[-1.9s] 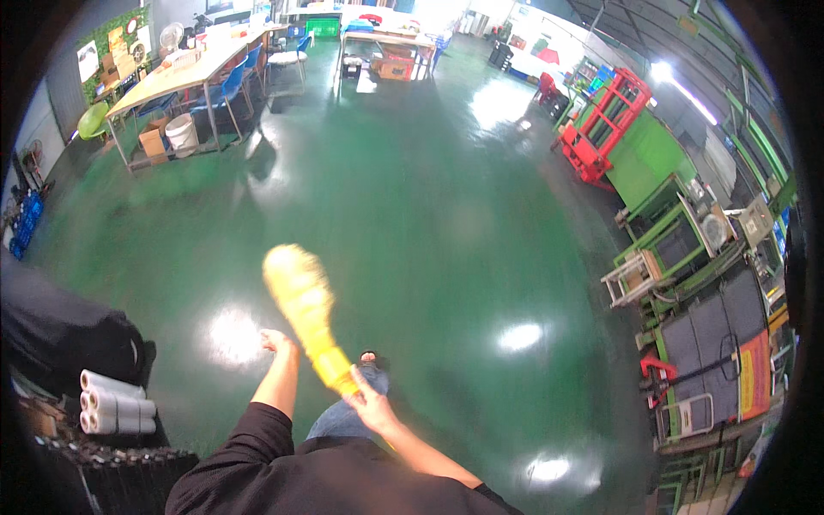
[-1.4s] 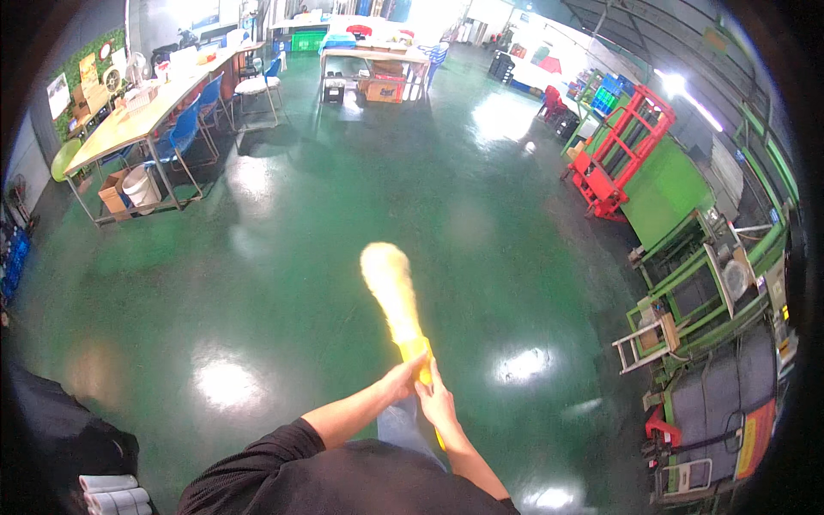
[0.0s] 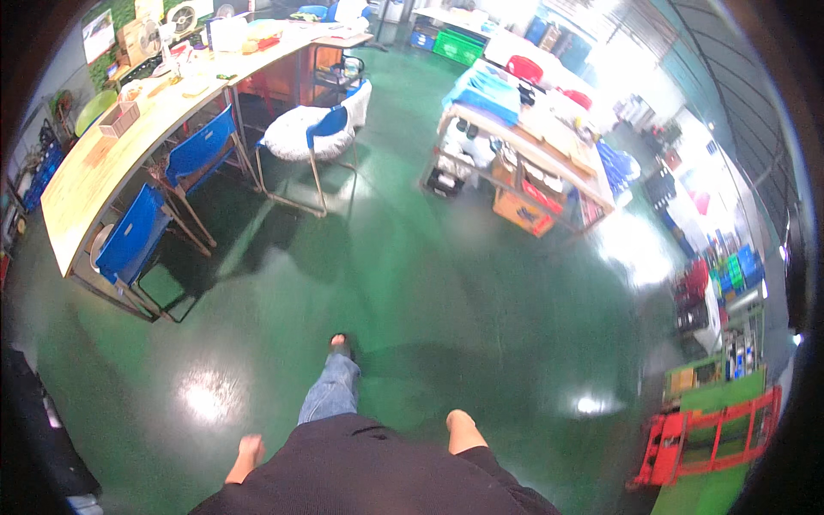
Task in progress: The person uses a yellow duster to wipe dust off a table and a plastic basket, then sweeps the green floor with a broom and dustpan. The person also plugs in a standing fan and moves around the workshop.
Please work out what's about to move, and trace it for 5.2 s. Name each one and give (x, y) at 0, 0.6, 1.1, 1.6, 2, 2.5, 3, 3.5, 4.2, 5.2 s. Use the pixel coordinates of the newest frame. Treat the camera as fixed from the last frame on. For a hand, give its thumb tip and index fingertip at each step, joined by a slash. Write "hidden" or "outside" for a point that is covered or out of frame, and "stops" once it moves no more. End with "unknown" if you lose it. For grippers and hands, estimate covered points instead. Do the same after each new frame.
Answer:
yellow duster: hidden (422, 177) (421, 64) (446, 44) (430, 23) (467, 22) (481, 16) (484, 13) (492, 21) hidden
left hand: (264, 444)/(260, 440) (360, 108)/(360, 108) (378, 63)/(380, 64) (443, 29)/(446, 29) (425, 19)/(424, 22) (458, 18)/(461, 22) (471, 14)/(475, 16) (476, 10)/(478, 11) (454, 29)/(454, 30) (450, 38)/(450, 39)
right hand: (449, 428)/(452, 430) (434, 192)/(441, 198) (424, 68)/(420, 69) (443, 45)/(440, 44) (438, 30)/(437, 32) (459, 29)/(461, 29) (465, 19)/(468, 20) (481, 15)/(484, 16) (490, 20)/(495, 22) (470, 7)/(472, 5)

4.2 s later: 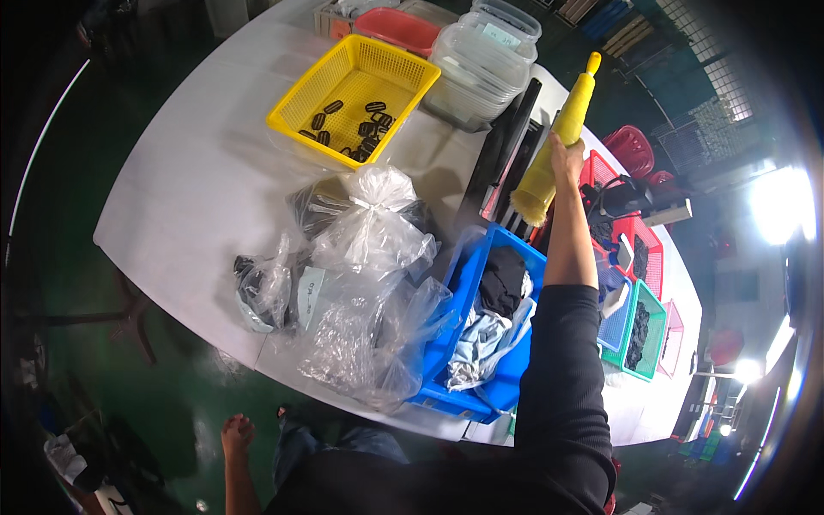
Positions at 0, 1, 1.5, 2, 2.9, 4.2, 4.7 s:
left hand: (236, 418)/(239, 416) (241, 480)/(244, 478) (100, 480)/(98, 473) unknown
right hand: (552, 134)/(578, 141) (331, 85)/(355, 45) (178, 405)/(182, 406) (88, 415)/(88, 409) (62, 352)/(64, 346) (32, 360)/(36, 362) unknown

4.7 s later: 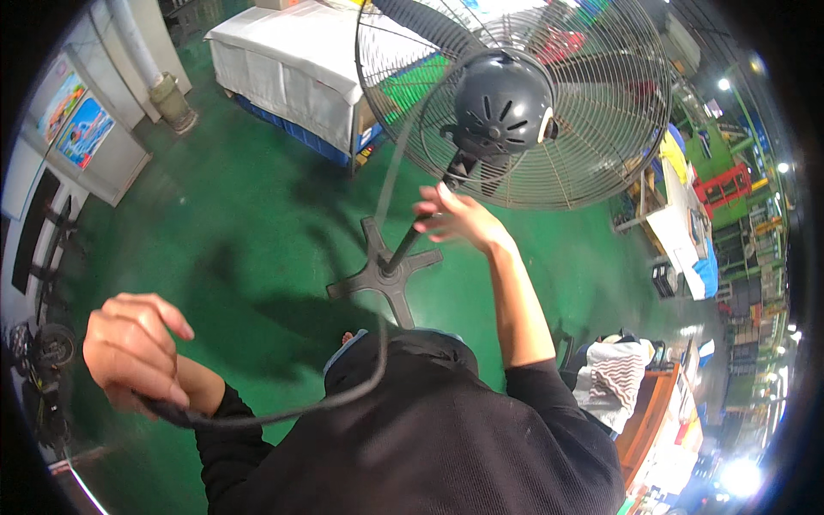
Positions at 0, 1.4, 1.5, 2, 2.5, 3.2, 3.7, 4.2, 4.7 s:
black fan power cord with plug: (381, 309) (497, 277) (472, 335) (302, 267) (333, 194) hidden hidden (397, 212) (397, 212)
left hand: (166, 420)/(177, 400) (181, 309)/(193, 306) (178, 294)/(190, 293) (137, 253)/(143, 252) (334, 168)/(329, 164) (475, 292)/(472, 295) (516, 216)/(515, 221) (557, 142)/(540, 146) (533, 117)/(530, 119)
right hand: (441, 185)/(425, 195) (686, 359)/(679, 344) (632, 342)/(619, 332) (393, 325)/(393, 316) (505, 324)/(502, 323) (544, 191)/(538, 188) (592, 188)/(595, 190) (485, 93)/(481, 94) (456, 122)/(455, 126)

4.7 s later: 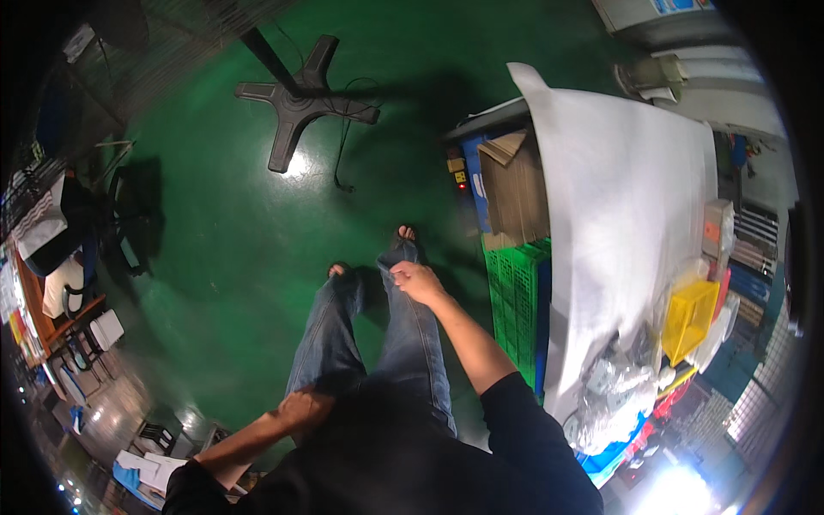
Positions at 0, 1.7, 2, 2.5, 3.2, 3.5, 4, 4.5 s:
black fan power cord with plug: (345, 129) (324, 212) (359, 218) (361, 206) (361, 205) (371, 203) stops
left hand: (322, 409)/(324, 404) (310, 214)/(310, 213) (351, 217)/(355, 218) (354, 203)/(362, 199) (352, 201)/(359, 197) (363, 197)/(371, 193) stops
right hand: (397, 274)/(394, 272) (482, 193)/(474, 190) (470, 183)/(473, 185) (475, 174)/(481, 184) (471, 178)/(475, 177) (471, 177)/(474, 178) (459, 181)/(465, 182) (457, 185)/(461, 184)

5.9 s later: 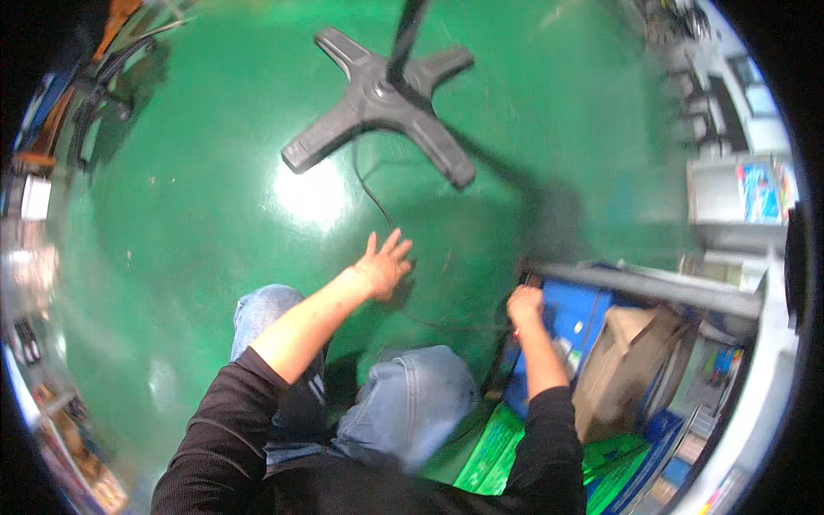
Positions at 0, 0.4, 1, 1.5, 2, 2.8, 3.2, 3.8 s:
black fan power cord with plug: (384, 214) (400, 167) hidden hidden hidden hidden hidden hidden
left hand: (380, 293)/(405, 265) (358, 298)/(364, 282) (155, 479)/(173, 472) unknown
right hand: (518, 300)/(520, 300) (442, 263)/(444, 248) (351, 382)/(379, 362) unknown

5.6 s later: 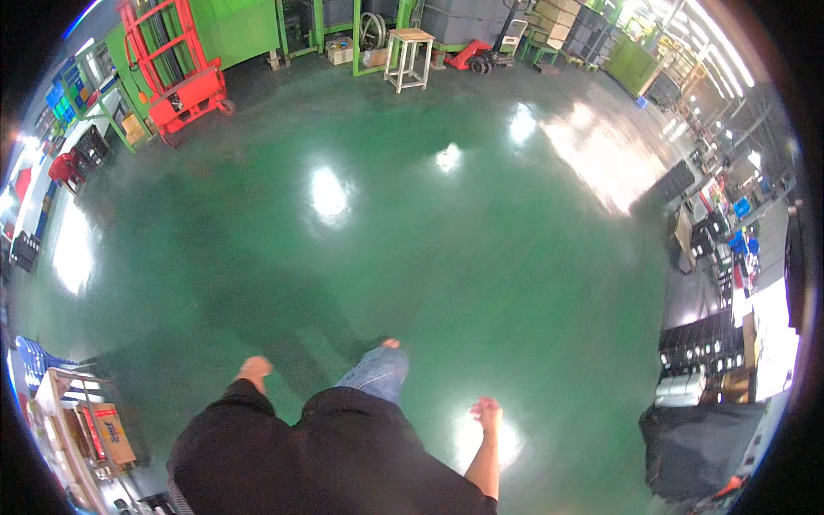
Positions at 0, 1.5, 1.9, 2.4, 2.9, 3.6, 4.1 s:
left hand: (269, 368)/(266, 367) (627, 146)/(626, 149) (619, 152)/(616, 150) (648, 135)/(647, 136) (640, 135)/(638, 135) (663, 129)/(662, 130) (670, 130)/(668, 131)
right hand: (478, 406)/(476, 404) (638, 244)/(637, 246) (662, 185)/(662, 185) (667, 188)/(666, 189) (674, 151)/(673, 150) (679, 163)/(679, 165) (686, 151)/(685, 152)

